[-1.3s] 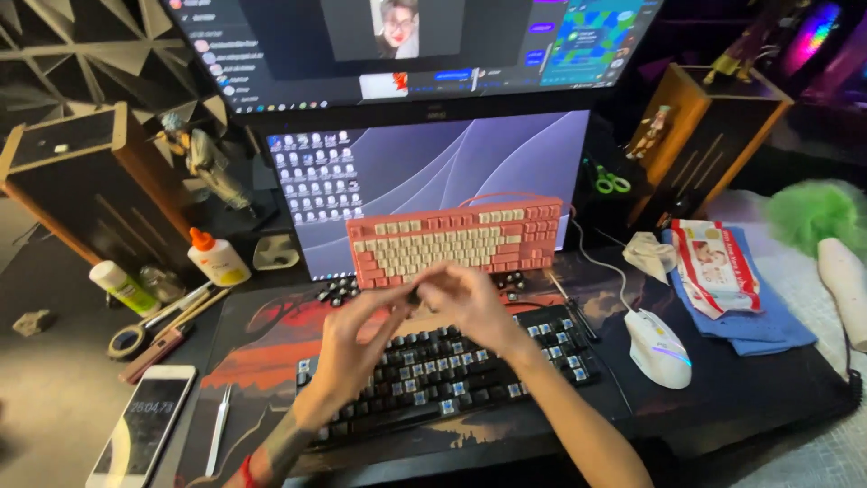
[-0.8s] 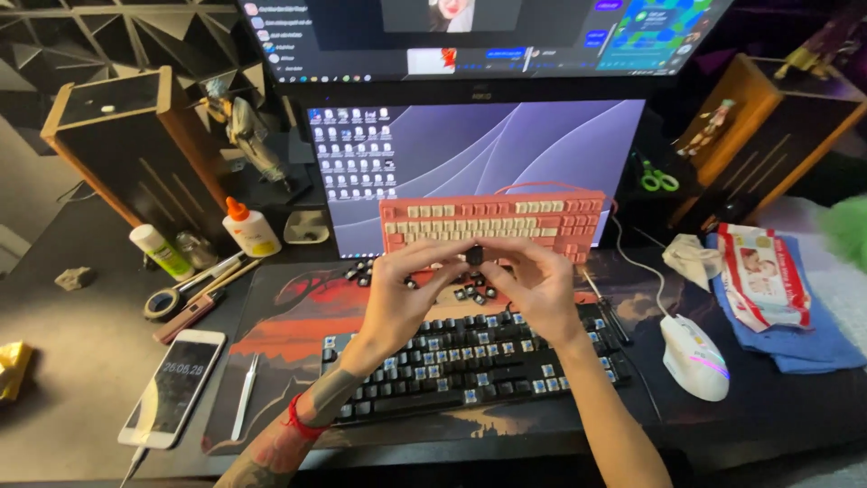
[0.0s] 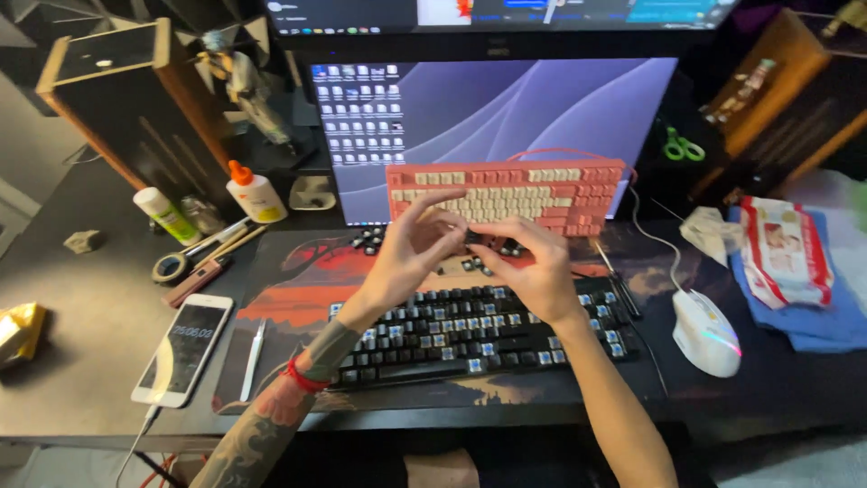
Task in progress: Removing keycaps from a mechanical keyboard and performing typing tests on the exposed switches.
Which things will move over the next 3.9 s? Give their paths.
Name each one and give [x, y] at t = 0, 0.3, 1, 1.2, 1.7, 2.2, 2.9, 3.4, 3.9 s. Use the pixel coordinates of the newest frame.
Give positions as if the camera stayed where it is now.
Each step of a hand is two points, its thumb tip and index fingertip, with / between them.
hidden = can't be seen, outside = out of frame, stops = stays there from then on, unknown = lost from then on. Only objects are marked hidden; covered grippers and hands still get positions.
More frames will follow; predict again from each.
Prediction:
black keycap: [470, 237] [465, 261] [476, 296] [484, 303] [482, 310] [481, 308] [505, 279] [490, 310] [487, 315]
left hand: [466, 237]/[466, 183] [461, 266]/[465, 239] [464, 294]/[468, 283] [459, 301]/[446, 300] [463, 384]/[469, 308] [455, 375]/[464, 310] [473, 368]/[474, 317] [469, 358]/[471, 315] [469, 355]/[475, 318]
right hand: [466, 247]/[467, 228] [460, 272]/[468, 254] [487, 305]/[484, 293] [491, 309]/[488, 298] [488, 320]/[488, 317] [493, 315]/[487, 311] [512, 284]/[511, 275] [500, 311]/[493, 309] [493, 316]/[494, 320]

